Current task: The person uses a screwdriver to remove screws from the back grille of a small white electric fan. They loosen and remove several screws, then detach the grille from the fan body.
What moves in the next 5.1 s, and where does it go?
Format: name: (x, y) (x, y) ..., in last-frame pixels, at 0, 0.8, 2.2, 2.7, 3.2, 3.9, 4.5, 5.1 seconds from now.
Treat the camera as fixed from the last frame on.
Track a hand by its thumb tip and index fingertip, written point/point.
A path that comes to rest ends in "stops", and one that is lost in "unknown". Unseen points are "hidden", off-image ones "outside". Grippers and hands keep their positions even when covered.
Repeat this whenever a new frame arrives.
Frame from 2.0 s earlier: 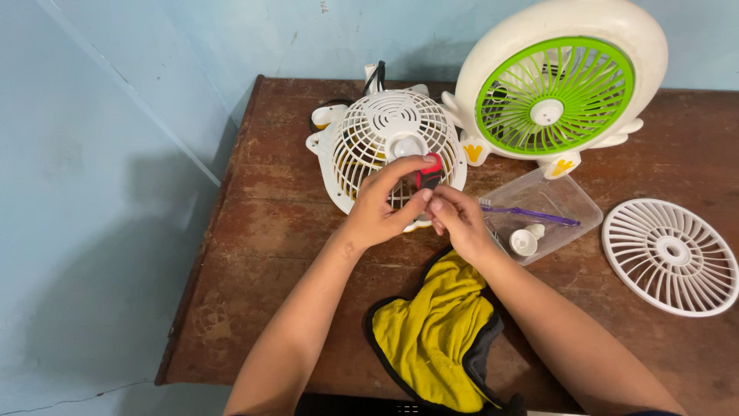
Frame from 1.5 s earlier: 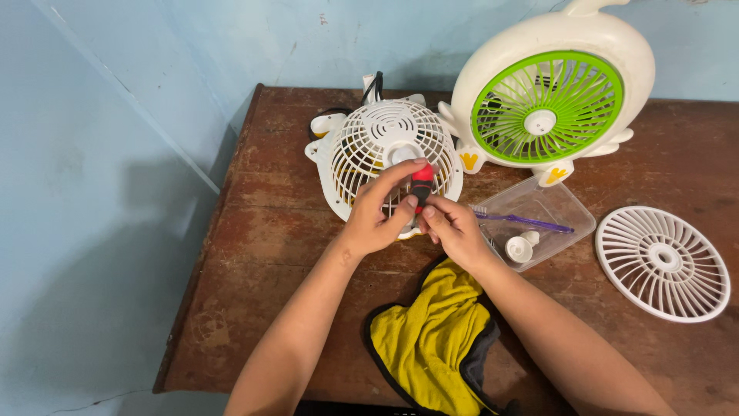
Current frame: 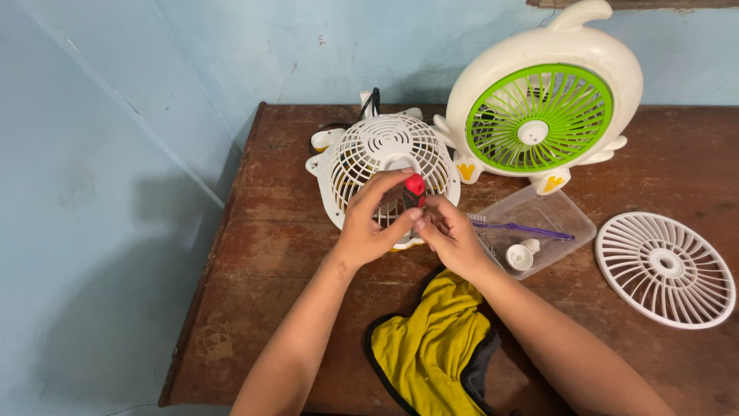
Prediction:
red and black screwdriver: (413, 196) (413, 199) (426, 191) (425, 191) (430, 186) (432, 178) (449, 187) (449, 188)
small white fan with domed grille: (386, 172) (386, 172) (386, 172) (386, 172) (387, 171) (363, 188) stops
left hand: (415, 212)/(408, 171) (420, 214)/(411, 178) (418, 213)/(414, 171) (413, 206)/(409, 176) (394, 199)/(374, 157) (390, 224)/(354, 186) (437, 204)/(447, 156) (436, 193)/(464, 160)
right hand: (418, 222)/(415, 207) (419, 223)/(426, 193) (428, 219)/(437, 189) (424, 212)/(433, 189) (425, 208)/(424, 197) (426, 208)/(423, 190) (443, 217)/(442, 195) (443, 214)/(445, 198)

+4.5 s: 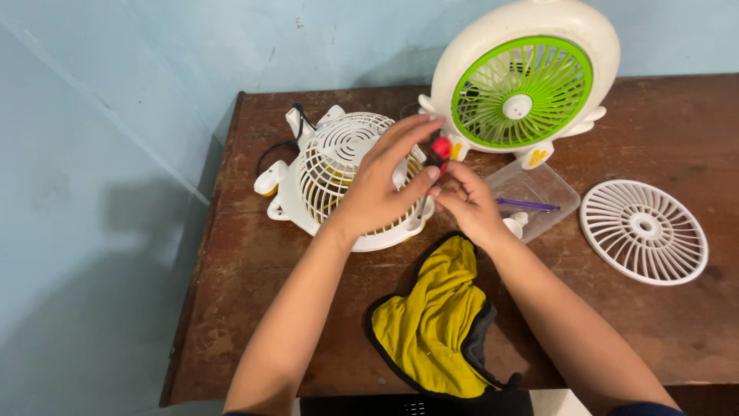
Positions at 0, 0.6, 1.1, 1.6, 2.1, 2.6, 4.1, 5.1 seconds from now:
red and black screwdriver: (439, 161) (439, 162) (436, 160) (435, 162) (437, 162) (436, 162) (435, 167) (430, 173)
left hand: (430, 175)/(437, 127) (427, 165)/(453, 130) (433, 170)/(450, 132) (436, 174)/(449, 133) (425, 167)/(450, 131) (428, 168)/(449, 134) (436, 178)/(447, 142) (439, 179)/(435, 153)
right hand: (434, 193)/(432, 171) (434, 190)/(435, 174) (429, 194)/(431, 178) (428, 192)/(432, 178) (432, 190)/(430, 176) (434, 189)/(429, 178) (427, 200)/(421, 186) (428, 198)/(433, 186)

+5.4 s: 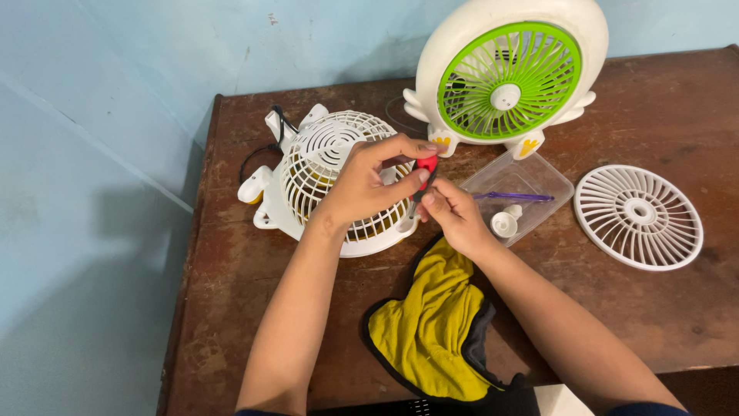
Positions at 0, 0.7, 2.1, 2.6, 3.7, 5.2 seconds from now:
red and black screwdriver: (424, 176) (424, 180) (420, 183) (418, 186) (461, 167) (433, 272)
left hand: (425, 175)/(430, 158) (427, 187)/(425, 163) (432, 193)/(430, 168) (417, 183)/(428, 166) (429, 171)/(437, 146) (399, 232)/(394, 233)
right hand: (426, 197)/(420, 197) (420, 202)/(417, 202) (417, 201)/(427, 195) (422, 198)/(415, 198) (452, 186)/(441, 170) (418, 228)/(419, 230)

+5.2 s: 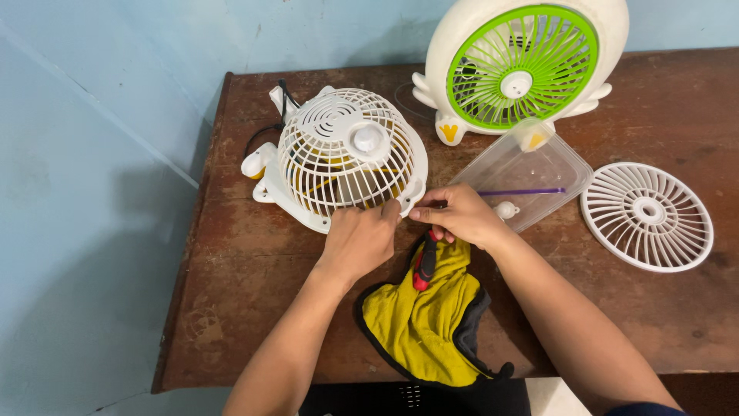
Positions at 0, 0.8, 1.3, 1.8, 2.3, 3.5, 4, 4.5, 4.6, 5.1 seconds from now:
red and black screwdriver: (426, 259) (426, 259) (426, 259) (426, 259) (425, 260) (443, 157) (415, 162) (411, 158) (408, 156) (405, 159)
right hand: (414, 215)/(415, 218) (415, 212)/(414, 215) (415, 215)/(414, 214) (417, 214)/(415, 212) (444, 268)/(417, 254) (437, 165)/(440, 151) (413, 177)/(405, 140) (396, 164)/(410, 123) (397, 162)/(406, 120) (400, 168)/(398, 118)

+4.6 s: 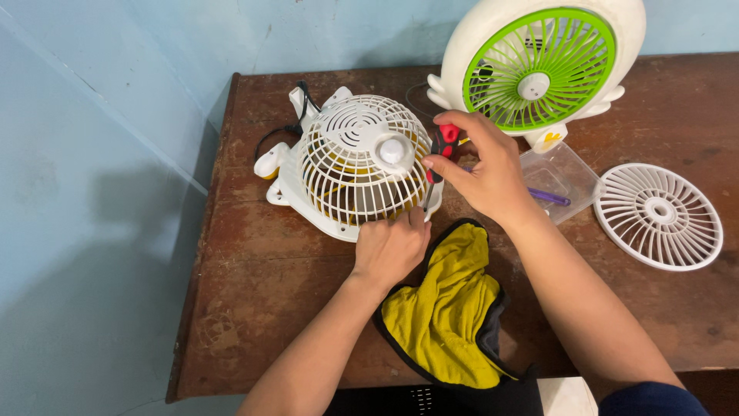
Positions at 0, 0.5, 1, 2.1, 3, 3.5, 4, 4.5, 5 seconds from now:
red and black screwdriver: (440, 154) (438, 157) (434, 154) (440, 158) (421, 158) (481, 173) (473, 182) (498, 166) (468, 178)
small white fan with domed grille: (358, 164) (359, 165) (358, 164) (359, 164) (358, 163) (361, 168) (364, 172) (374, 172) (391, 162)
left hand: (427, 224)/(411, 229) (428, 224)/(411, 230) (428, 224)/(412, 230) (427, 224)/(410, 230) (429, 227)/(411, 229) (339, 166)/(315, 135) (361, 177)/(325, 148) (397, 203)/(345, 162) (404, 176)/(390, 149)
right hand: (427, 160)/(438, 119) (430, 166)/(431, 117) (423, 162)/(426, 118) (432, 160)/(429, 121) (421, 182)/(425, 168) (468, 180)/(464, 177) (470, 185)/(461, 187) (490, 169)/(478, 167) (447, 195)/(454, 184)

